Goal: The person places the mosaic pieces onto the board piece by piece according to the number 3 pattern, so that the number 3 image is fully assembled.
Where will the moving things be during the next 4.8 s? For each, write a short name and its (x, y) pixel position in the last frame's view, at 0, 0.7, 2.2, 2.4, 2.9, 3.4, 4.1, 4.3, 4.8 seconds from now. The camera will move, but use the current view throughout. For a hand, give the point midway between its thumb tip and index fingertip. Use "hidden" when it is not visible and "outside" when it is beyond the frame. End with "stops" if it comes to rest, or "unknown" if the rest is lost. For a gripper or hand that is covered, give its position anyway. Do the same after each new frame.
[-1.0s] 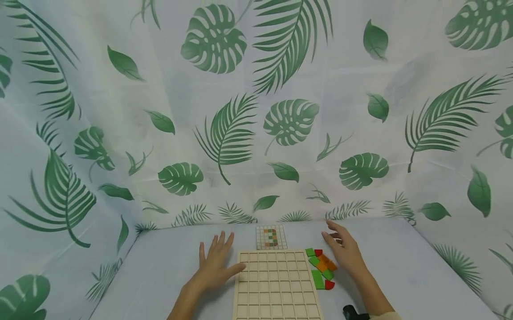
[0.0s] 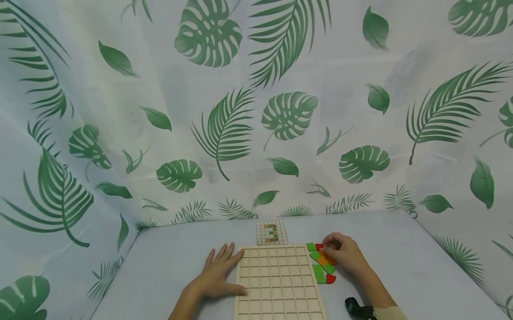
orange square tile: (325, 254) (325, 253) (320, 238) (308, 223) (283, 222) (269, 237) (266, 250) (264, 255) (265, 257)
right hand: (330, 246) (330, 250) (324, 237) (312, 222) (288, 223) (277, 237) (273, 249) (270, 254) (271, 256)

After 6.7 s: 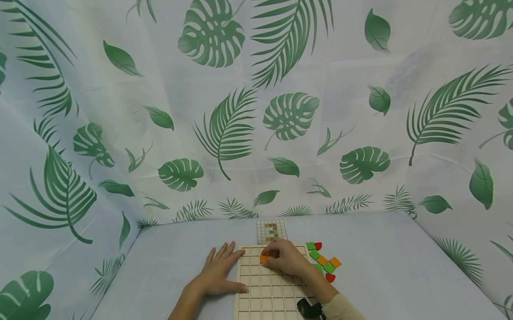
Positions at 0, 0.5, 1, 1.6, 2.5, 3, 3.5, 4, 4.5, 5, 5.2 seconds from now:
green square tile: (310, 246) (310, 246) (310, 246) (310, 246) (310, 246) (310, 246) (310, 246) (310, 246) (310, 246) (310, 236) (307, 233)
right hand: (270, 258) (270, 258) (271, 254) (276, 245) (298, 235) (307, 234) (314, 238) (317, 244) (317, 245) (316, 236) (312, 231)

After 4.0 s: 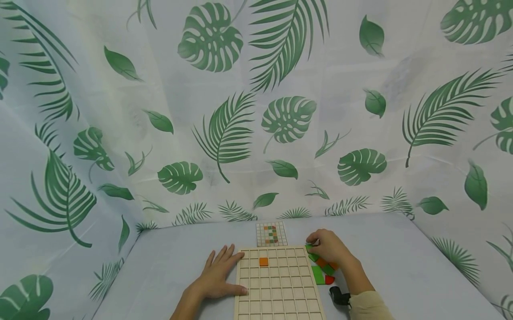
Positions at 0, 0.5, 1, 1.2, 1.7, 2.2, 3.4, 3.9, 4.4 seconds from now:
green square tile: (309, 247) (309, 247) (309, 238) (306, 235) (295, 233) (286, 237) (274, 245) (274, 258) (274, 260)
right hand: (316, 246) (316, 247) (315, 237) (311, 233) (302, 233) (292, 237) (282, 245) (280, 256) (281, 259)

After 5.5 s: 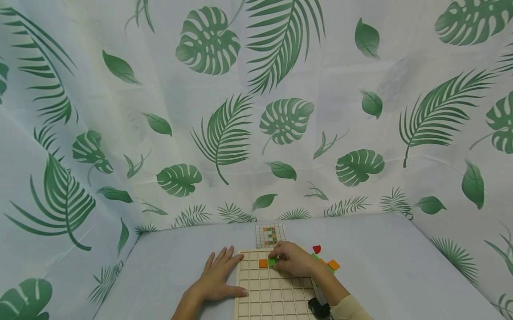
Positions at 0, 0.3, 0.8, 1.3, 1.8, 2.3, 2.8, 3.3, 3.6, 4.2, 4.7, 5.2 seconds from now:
right hand: (278, 261) (278, 261) (279, 259) (283, 245) (291, 238) (301, 234) (307, 233) (314, 235) (317, 235) (320, 240) (324, 244) (324, 247)

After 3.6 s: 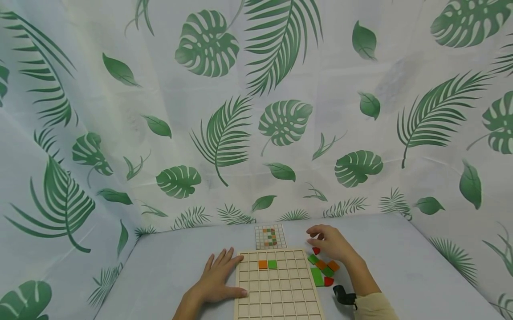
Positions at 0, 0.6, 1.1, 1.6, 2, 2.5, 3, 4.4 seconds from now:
red quarter-circle tile: (317, 251) (317, 251) (317, 251) (316, 250) (316, 250) (316, 249) (318, 249) (314, 240)
right hand: (316, 236) (319, 240) (323, 244) (324, 248) (324, 249) (325, 250) (327, 251) (320, 238)

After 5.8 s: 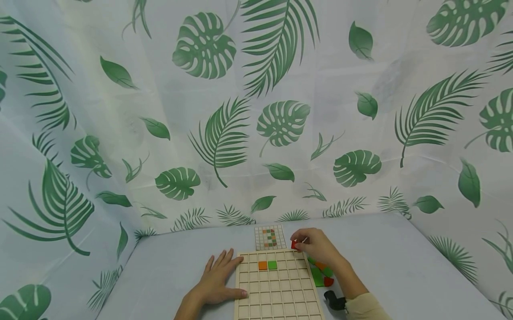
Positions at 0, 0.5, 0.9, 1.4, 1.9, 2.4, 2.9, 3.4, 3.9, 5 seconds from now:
red quarter-circle tile: (295, 244) (289, 250) (286, 255) (284, 263) stops
right hand: (301, 242) (296, 247) (292, 252) (291, 258) (288, 262) stops

